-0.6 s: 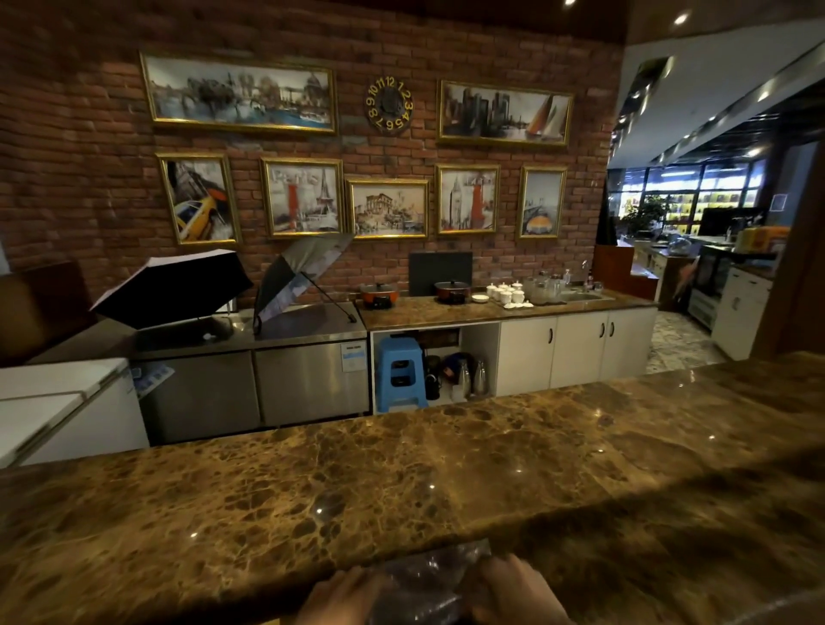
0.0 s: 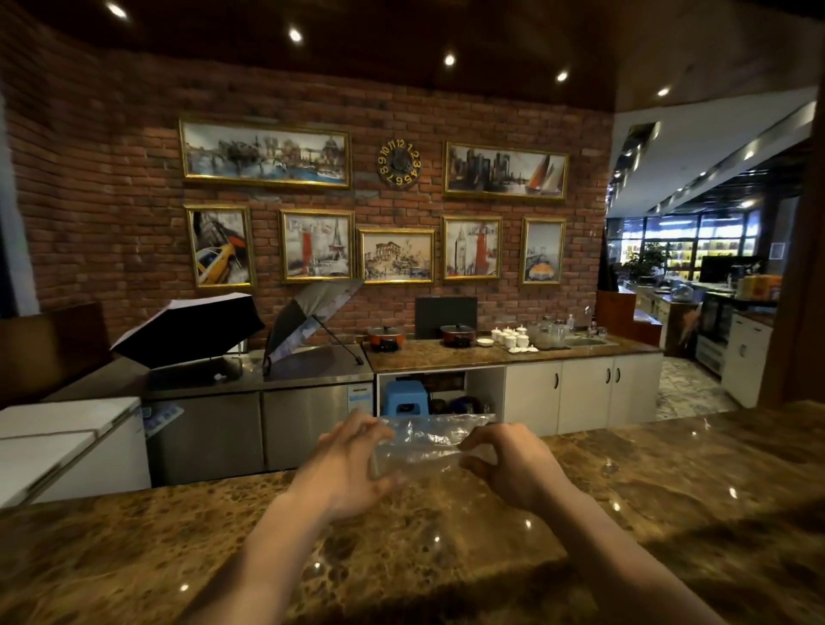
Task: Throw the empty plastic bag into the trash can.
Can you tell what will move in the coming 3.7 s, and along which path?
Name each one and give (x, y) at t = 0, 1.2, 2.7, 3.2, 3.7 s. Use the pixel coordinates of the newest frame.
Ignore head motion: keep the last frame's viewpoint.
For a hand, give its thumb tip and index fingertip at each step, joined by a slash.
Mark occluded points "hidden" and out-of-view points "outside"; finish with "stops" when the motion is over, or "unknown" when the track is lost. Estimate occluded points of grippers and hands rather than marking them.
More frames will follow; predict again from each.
clear plastic bag: (429, 442) (48, 507) hidden hidden hidden
left hand: (408, 475)/(396, 429) outside unknown
right hand: (460, 459)/(458, 443) (111, 508)/(120, 484) unknown

